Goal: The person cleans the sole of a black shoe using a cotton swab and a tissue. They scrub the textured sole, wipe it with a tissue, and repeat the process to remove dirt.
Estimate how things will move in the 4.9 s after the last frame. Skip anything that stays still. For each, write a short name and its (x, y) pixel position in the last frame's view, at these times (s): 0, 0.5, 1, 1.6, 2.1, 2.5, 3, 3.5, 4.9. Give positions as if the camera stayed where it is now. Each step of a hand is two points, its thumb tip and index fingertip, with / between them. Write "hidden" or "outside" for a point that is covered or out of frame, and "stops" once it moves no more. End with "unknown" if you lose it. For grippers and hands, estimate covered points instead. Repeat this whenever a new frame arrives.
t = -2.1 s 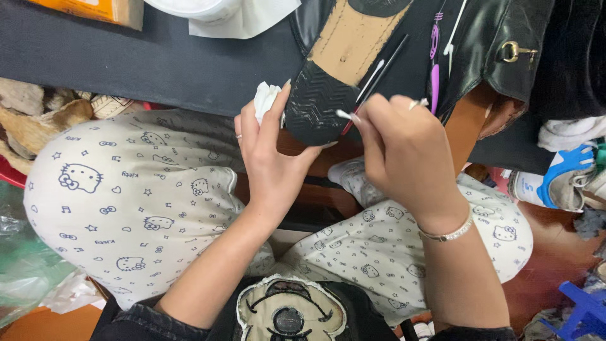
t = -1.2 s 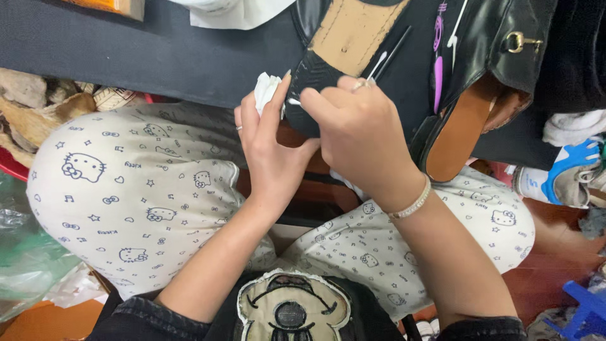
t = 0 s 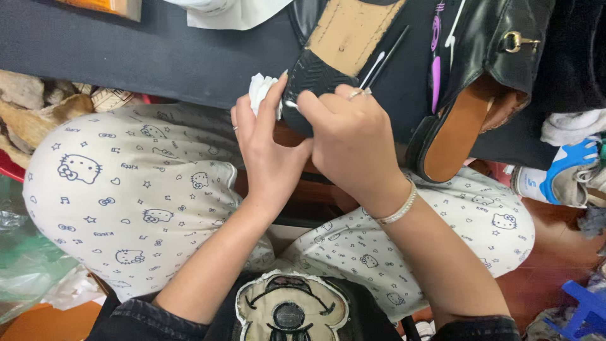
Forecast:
black shoe with tan and black sole: (345, 45) (351, 29) (351, 29) (351, 29) (351, 29) (351, 29) (351, 29) (351, 29) (366, 1)
white cotton swab: (294, 105) (393, 100) (381, 112) (378, 125) (382, 122) (384, 122) (385, 122) (429, 88) (411, 66)
crumpled white tissue: (262, 91) (257, 76) (301, 95) (338, 121) (319, 80) (339, 132) (341, 117) (307, 101) (310, 87)
left hand: (315, 133)/(286, 77) (263, 114)/(261, 61) (286, 127)/(304, 89) (338, 167)/(355, 130) (312, 127)/(331, 88) (325, 166)/(350, 135) (335, 158)/(351, 122) (285, 115)/(288, 89) (317, 139)/(276, 84)
right hand: (318, 117)/(313, 114) (406, 105)/(402, 120) (389, 118)/(381, 125) (395, 113)/(379, 125) (399, 109)/(383, 122) (400, 109)/(386, 121) (403, 106)/(387, 120) (430, 78)/(432, 80) (322, 87)/(319, 66)

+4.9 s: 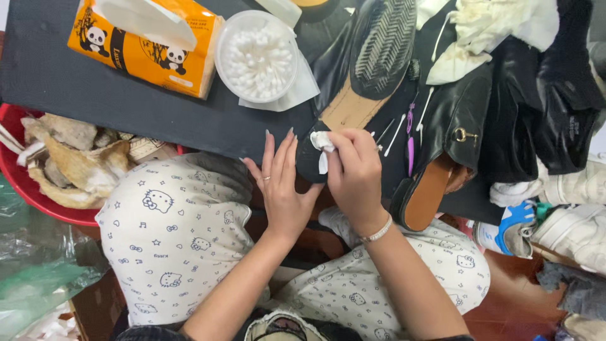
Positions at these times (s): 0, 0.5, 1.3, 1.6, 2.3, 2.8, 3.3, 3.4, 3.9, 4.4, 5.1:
black shoe with tan and black sole: (360, 90) (358, 93) (358, 99) (359, 100) (357, 103) (347, 96) (351, 96) (351, 93) (358, 96) (355, 97) (359, 87)
crumpled white tissue: (322, 146) (321, 136) (307, 157) (311, 142) (320, 134) (331, 115) (344, 153) (326, 155) (323, 152) (309, 178) (327, 149)
left hand: (320, 184)/(294, 141) (320, 183)/(293, 141) (319, 184)/(294, 141) (319, 184)/(293, 139) (321, 181)/(295, 139) (318, 180)/(292, 139) (319, 179)/(288, 133) (321, 177)/(289, 132) (316, 174)/(294, 132) stops
right hand: (330, 146)/(329, 133) (332, 146)/(328, 134) (330, 160)/(319, 147) (323, 155)/(313, 139) (333, 142)/(326, 128) (344, 123)/(340, 110) (347, 155)/(350, 146) (336, 159)/(338, 147) (333, 156)/(326, 141) (331, 173)/(323, 163) (333, 161)/(338, 145)

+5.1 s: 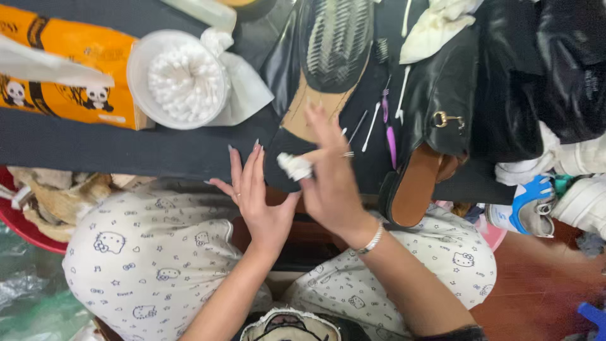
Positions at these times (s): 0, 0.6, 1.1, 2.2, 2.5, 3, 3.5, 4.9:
black shoe with tan and black sole: (320, 91) (330, 99) (323, 126) (314, 145) (312, 137) (302, 142) (309, 134) (317, 141)
crumpled white tissue: (294, 166) (411, 176) (356, 179) (349, 172) (325, 157) (301, 112) (382, 140) (360, 146)
left hand: (296, 188)/(260, 152) (325, 184)/(267, 152) (288, 192)/(240, 150) (249, 208)/(232, 131) (232, 195)/(226, 131) (225, 191)/(223, 130) (227, 193)/(221, 130) (234, 196)/(236, 134)
right hand: (305, 176)/(304, 161) (404, 175)/(412, 162) (336, 198)/(347, 178) (352, 175)/(357, 158) (339, 160)/(335, 152) (312, 107)/(315, 103) (379, 141)/(383, 128) (369, 155)/(364, 145)

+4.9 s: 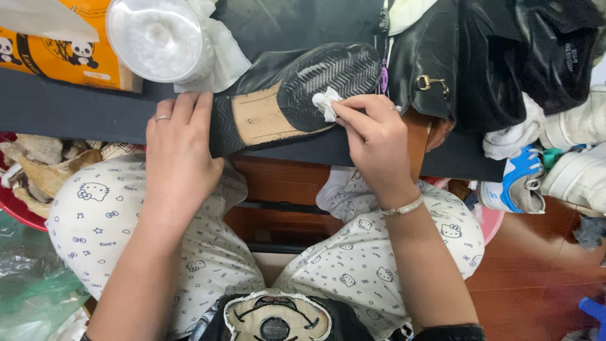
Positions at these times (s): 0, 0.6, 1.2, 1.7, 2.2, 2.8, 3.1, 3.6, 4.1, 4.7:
black shoe with tan and black sole: (289, 102) (288, 105) (289, 97) (293, 93) (291, 102) (303, 119) stops
crumpled white tissue: (328, 102) (297, 48) (318, 62) (355, 95) (344, 13) (315, 21) stops
white tissue sheet: (45, 19) (45, 19) (45, 19) (45, 19) (45, 19) (45, 19) (45, 19) (45, 19) (45, 19) outside
left hand: (210, 160)/(208, 95) (211, 161)/(208, 92) (202, 156)/(205, 88) (204, 156)/(203, 87) (244, 174)/(206, 96) (225, 77)/(223, 41) (224, 64)/(222, 60) (228, 62)/(234, 70) (218, 52)/outside outside
right hand: (341, 116)/(334, 103) (310, 62)/(308, 55) (329, 77)/(326, 74) (360, 93)/(365, 94) (352, 33)/(354, 14) (358, 88)/(358, 53) (379, 101)/(381, 69) (380, 99)/(386, 64) (386, 118)/(385, 96) (375, 111)/(384, 90)

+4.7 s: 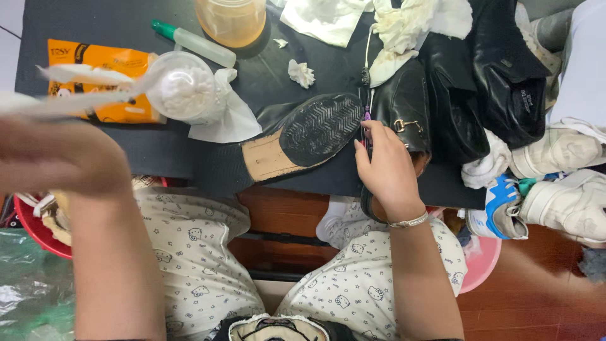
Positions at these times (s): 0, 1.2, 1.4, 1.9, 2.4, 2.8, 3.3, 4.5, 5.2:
white tissue sheet: (57, 104) (229, 77) (134, 71) (174, 57) (214, 84) (211, 62) (208, 69) hidden hidden
clear round tub of cotton swabs: (184, 87) (184, 87) (184, 87) (227, 96) (253, 126) (253, 104) (252, 109) (269, 108) (275, 111)
left hand: (44, 87)/(44, 81) (221, 100)/(235, 37) (174, 100)/(183, 61) (241, 141)/(205, 64) (265, 170)/(244, 86) (268, 154)/(239, 71) (264, 151)/(236, 75) (260, 133)/(226, 81) (272, 121)/(238, 98)
right hand: (359, 138)/(365, 121) (333, 143)/(338, 110) (325, 138)/(329, 110) (308, 139)/(305, 120) (289, 142)/(292, 132) (291, 135)/(290, 125) (254, 148)/(268, 89) (261, 139)/(301, 85) (281, 131)/(293, 101)

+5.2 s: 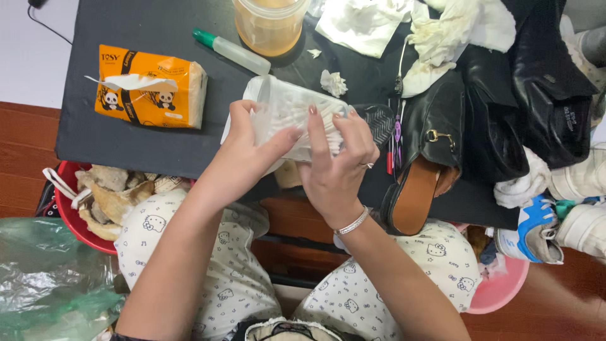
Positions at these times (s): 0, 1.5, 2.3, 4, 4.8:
clear round tub of cotton swabs: (295, 121) (292, 134) (278, 127) hidden hidden
left hand: (292, 132)/(261, 107) (302, 175)/(276, 79) (285, 165)/(274, 79) unknown
right hand: (300, 141)/(314, 113) (291, 166)/(327, 121) (308, 140)/(312, 128) (453, 137)/(448, 130) (446, 134)/(440, 128)

